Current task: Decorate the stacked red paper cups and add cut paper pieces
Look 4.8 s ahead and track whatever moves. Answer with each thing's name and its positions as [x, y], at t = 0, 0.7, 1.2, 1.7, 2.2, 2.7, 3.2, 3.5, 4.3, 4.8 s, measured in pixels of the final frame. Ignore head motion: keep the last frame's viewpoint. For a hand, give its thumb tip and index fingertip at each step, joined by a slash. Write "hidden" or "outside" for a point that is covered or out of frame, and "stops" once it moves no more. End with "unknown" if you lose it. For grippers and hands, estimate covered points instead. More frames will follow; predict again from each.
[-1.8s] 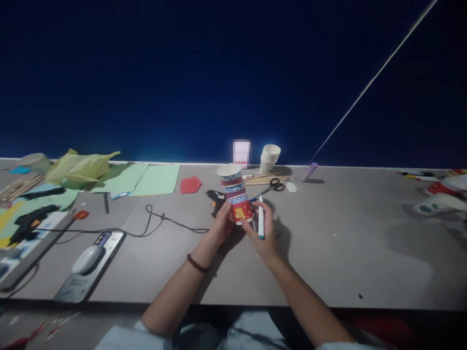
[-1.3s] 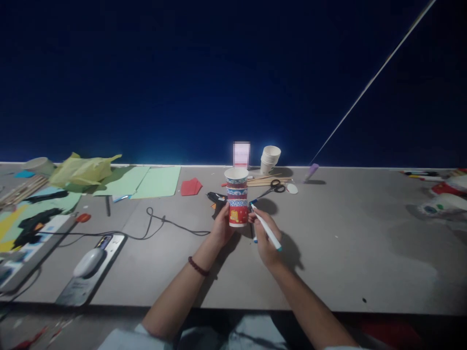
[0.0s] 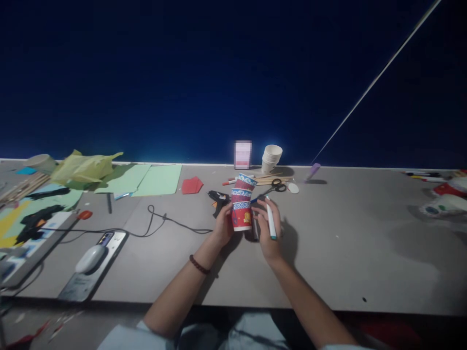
stack of decorated red paper cups: [242, 201] [248, 206] [253, 209] [252, 198] [244, 193] [235, 200] [236, 211] [239, 214] [243, 221] [242, 222]
white marker with teal end: [271, 220] [291, 215] [291, 216] [291, 217] [285, 218] [269, 226] [286, 222] [284, 221] [281, 225] [282, 225]
left hand: [234, 202]/[243, 203] [245, 211]/[241, 202] [248, 218]/[249, 206] [229, 204]/[244, 205] [238, 207]/[236, 196] [228, 198]/[232, 194] [229, 199]/[242, 201] [233, 201]/[246, 206] [239, 210]/[249, 212] [238, 211]/[249, 212]
right hand: [261, 215]/[265, 201] [281, 203]/[285, 197] [280, 201]/[282, 200] [279, 203]/[283, 202] [267, 208]/[278, 205] [251, 222]/[265, 211] [275, 210]/[274, 203] [268, 214]/[264, 209] [265, 218]/[259, 215] [268, 218]/[261, 214]

